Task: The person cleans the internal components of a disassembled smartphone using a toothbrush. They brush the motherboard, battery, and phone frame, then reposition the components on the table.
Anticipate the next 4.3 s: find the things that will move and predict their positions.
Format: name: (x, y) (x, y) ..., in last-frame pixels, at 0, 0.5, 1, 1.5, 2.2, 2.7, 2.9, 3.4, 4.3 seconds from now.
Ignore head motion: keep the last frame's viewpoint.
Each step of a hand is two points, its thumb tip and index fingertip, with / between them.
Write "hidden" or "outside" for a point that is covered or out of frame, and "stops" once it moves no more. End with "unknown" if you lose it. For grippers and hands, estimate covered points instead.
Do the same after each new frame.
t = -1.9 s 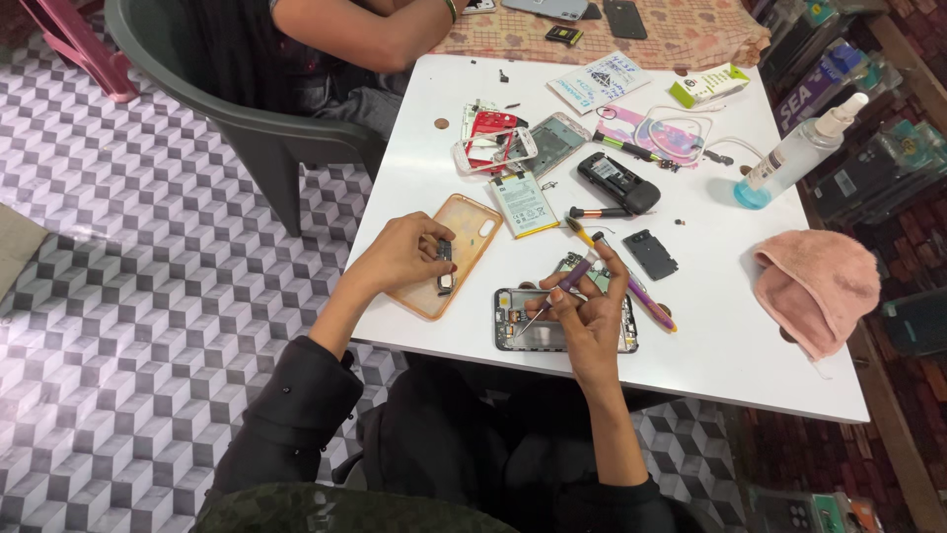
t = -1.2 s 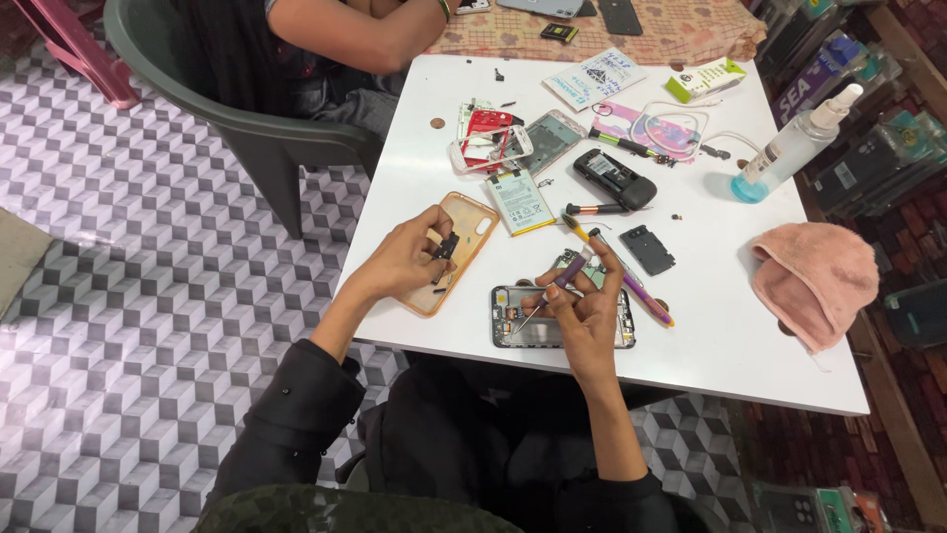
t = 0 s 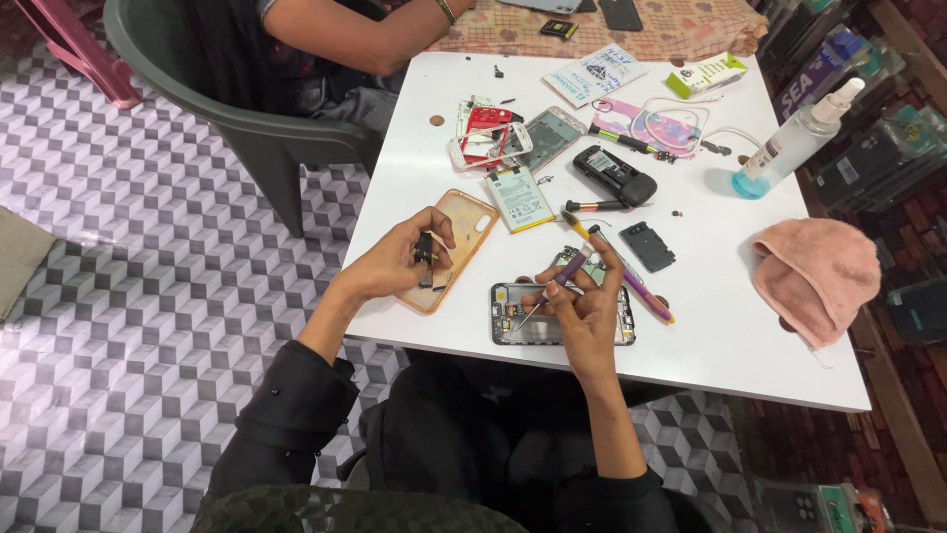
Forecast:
purple precision screwdriver: (559, 281) (560, 282) (560, 282) (561, 282) (561, 281) (560, 281) (560, 281) (562, 279) (468, 246)
left hand: (432, 271)/(450, 241) (424, 274)/(446, 245) (426, 279)/(447, 251) (424, 281)/(447, 256) (431, 275)/(435, 258) (434, 265)/(439, 213) (435, 268)/(437, 210) (438, 269)/(442, 212) (425, 242)/(417, 243)
right hand: (551, 282)/(592, 236) (551, 282)/(593, 235) (551, 283)/(592, 236) (551, 282)/(592, 237) (552, 281)/(592, 236) (553, 281)/(594, 235) (552, 282)/(594, 237) (553, 283)/(593, 239) (438, 277)/(448, 249)

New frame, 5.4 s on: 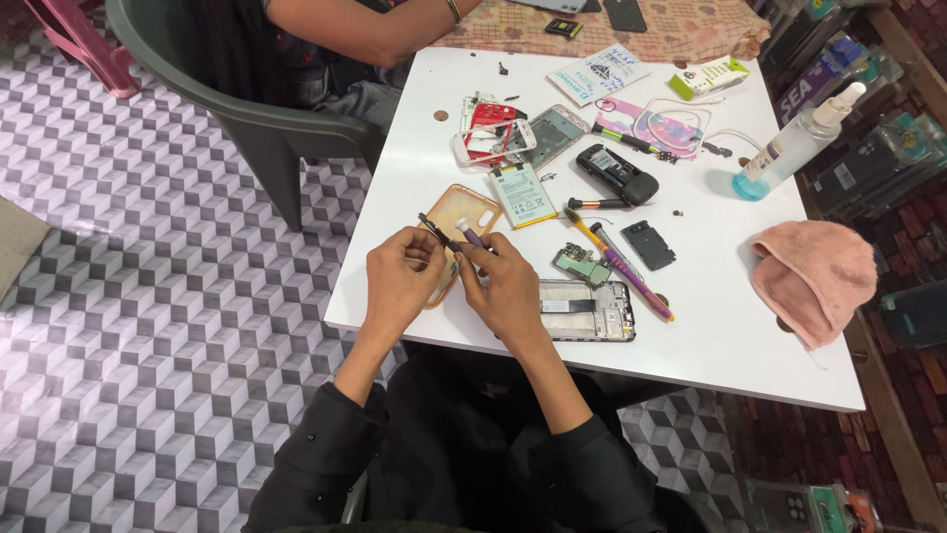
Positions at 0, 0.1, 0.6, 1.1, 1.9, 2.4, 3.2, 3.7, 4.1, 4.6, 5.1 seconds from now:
purple precision screwdriver: (476, 241) (476, 241) (503, 237) (527, 233) (651, 253) (645, 273) (614, 274) (611, 274) (608, 273) (538, 314) (534, 311)
black speaker module: (440, 234) (439, 234) (464, 224) (500, 227) (506, 242) stops
left hand: (441, 248)/(435, 245) (442, 249)/(433, 247) (441, 259)/(431, 251) (424, 265)/(426, 255) (524, 299)/(528, 273) (528, 358)/(543, 280) (529, 356)/(538, 280) (498, 329)/(536, 297) (488, 346)/(538, 309) (486, 321)/(530, 277) (487, 319)/(526, 277)
right hand: (458, 258)/(460, 246) (458, 259)/(460, 246) (482, 245)/(487, 233) (506, 244)/(505, 224) (635, 262)/(658, 224) (636, 295)/(615, 279) (600, 298)/(584, 282) (598, 299)/(582, 283) (595, 299)/(581, 284) (510, 339)/(513, 324) (514, 332)/(513, 318)

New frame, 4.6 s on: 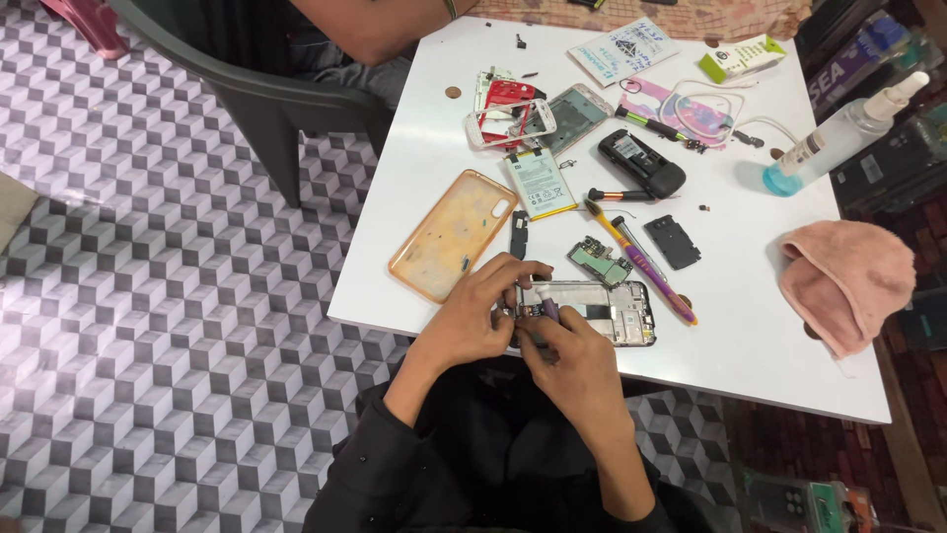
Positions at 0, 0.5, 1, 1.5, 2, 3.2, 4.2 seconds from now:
purple precision screwdriver: (552, 311) (547, 308) (575, 302) (597, 294) (582, 265) (592, 247) (723, 233)
black and silver phone frame: (584, 311) (581, 312) (584, 312) (577, 312) (573, 309) (573, 293) (667, 299)
left hand: (497, 317)/(545, 273) (498, 315)/(541, 273) (487, 296)/(523, 270) (492, 297)/(524, 275) (496, 300)/(528, 271) (545, 340)/(537, 242) (544, 339)/(543, 278)
right hand: (522, 336)/(525, 321) (526, 328)/(525, 314) (548, 318)/(541, 295) (535, 356)/(574, 283) (538, 349)/(560, 277) (548, 331)/(555, 253) (661, 330)/(671, 238)

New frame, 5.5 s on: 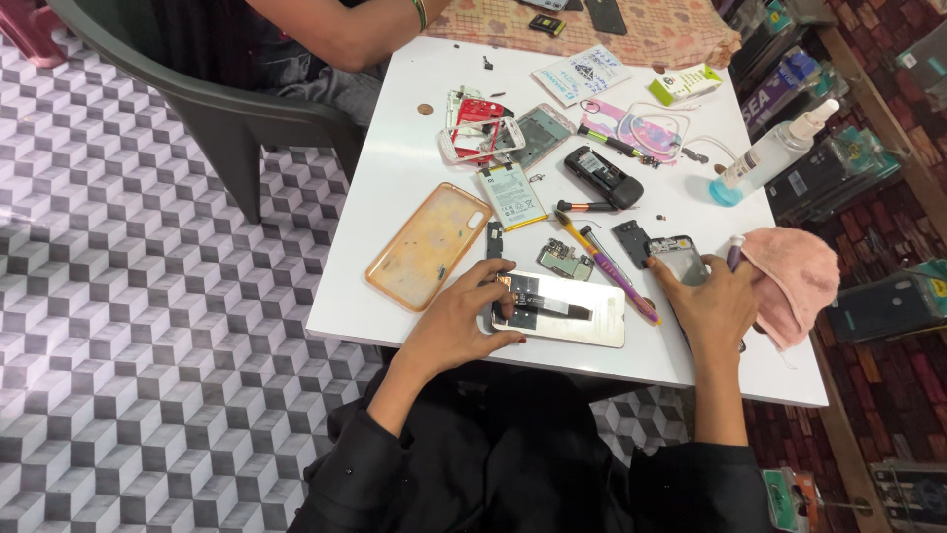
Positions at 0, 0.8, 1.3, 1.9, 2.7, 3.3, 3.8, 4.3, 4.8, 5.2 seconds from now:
purple precision screwdriver: (732, 259) (678, 302) (640, 332) (633, 309) (644, 274) (615, 263) stops
yellow and purple toothbrush: (608, 268) (608, 268) (608, 268) (608, 268) (608, 268) (615, 272) (587, 410) (578, 403) (625, 405) (586, 404)
left hand: (520, 343)/(499, 313) (519, 320)/(520, 293) (517, 324)/(518, 287) (520, 330)/(519, 295) (512, 323)/(502, 310) (510, 323)/(500, 313) (514, 326)/(499, 316) (515, 324)/(502, 314) (516, 326)/(502, 317) (516, 318)/(510, 306)
right hand: (650, 266)/(706, 266) (695, 341)/(696, 298) (639, 344)/(651, 319) (643, 327)/(653, 320) (637, 275)/(648, 266) (643, 308)/(638, 271) (598, 425)/(609, 396) (588, 438)/(587, 398) (618, 443)/(622, 400) (598, 443)/(600, 399)

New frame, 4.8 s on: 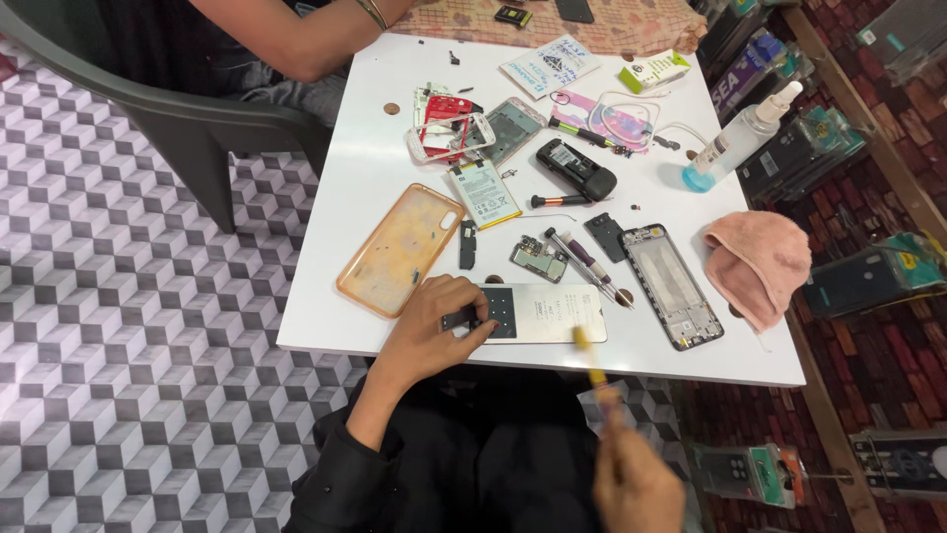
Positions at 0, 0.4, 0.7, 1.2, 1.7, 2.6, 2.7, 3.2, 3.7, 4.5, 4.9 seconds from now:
yellow and purple toothbrush: (605, 397) (566, 399) (615, 382) (520, 388) (505, 365) (611, 350) (582, 353) (606, 378) (622, 400) (658, 427) (654, 425)
small charging port board: hidden hidden hidden hidden hidden hidden hidden hidden (472, 318) (449, 310) (449, 310)
left hand: (491, 325)/(476, 317) (491, 317)/(484, 305) (479, 319)/(493, 292) (443, 318)/(485, 257) (455, 314)/(473, 237) (504, 357)/(485, 243) (506, 355)/(483, 241) (506, 348)/(487, 238) (508, 347)/(495, 249) (602, 347)/(612, 268) (603, 351)/(632, 272)
right hand: (601, 435)/(603, 392) (581, 436)/(581, 393) (607, 421)/(614, 376) (535, 429)/(527, 383) (511, 408)/(507, 352) (602, 389)/(609, 358) (573, 388)/(576, 365) (616, 421)/(621, 374) (614, 444)/(623, 398) (660, 466)/(669, 428) (655, 464)/(664, 423)

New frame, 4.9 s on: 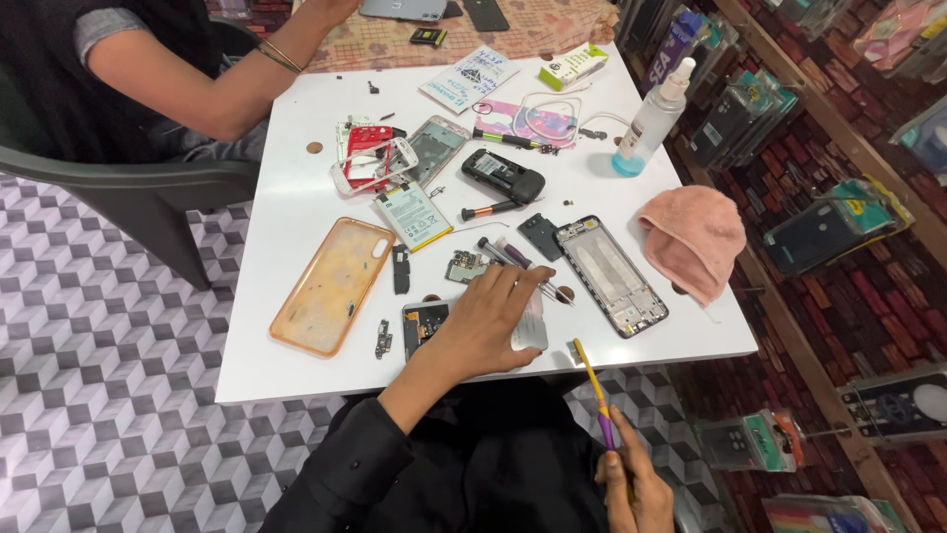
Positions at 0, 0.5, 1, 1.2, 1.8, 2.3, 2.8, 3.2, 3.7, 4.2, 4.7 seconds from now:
silver-backed phone display panel: (473, 327) (472, 335) (476, 354) (471, 364) (415, 385) (405, 377) (399, 393) (461, 405) (462, 421) (470, 442) (459, 431)
yellow and purple toothbrush: (605, 416) (589, 399) (569, 355) (546, 359) (485, 437) (504, 398) (529, 374) (538, 383) (547, 401) (557, 392) (548, 370)
left hand: (536, 351)/(545, 270) (533, 370)/(541, 278) (509, 312)/(524, 294) (499, 325)/(511, 317) (412, 420)/(421, 408) (460, 430)/(443, 413) (474, 410)/(462, 375) (488, 413)/(457, 393) (486, 428)/(440, 409) (481, 430)/(441, 402) (453, 371)/(459, 362)
right hand: (612, 455)/(617, 411) (584, 438)/(591, 400) (555, 380)/(547, 376) (531, 396)/(524, 382) (476, 446)/(484, 424) (480, 405)/(483, 388) (501, 398)/(497, 383) (509, 400)/(507, 388) (511, 409)/(510, 399) (515, 408)/(516, 396) (516, 400)/(514, 377)

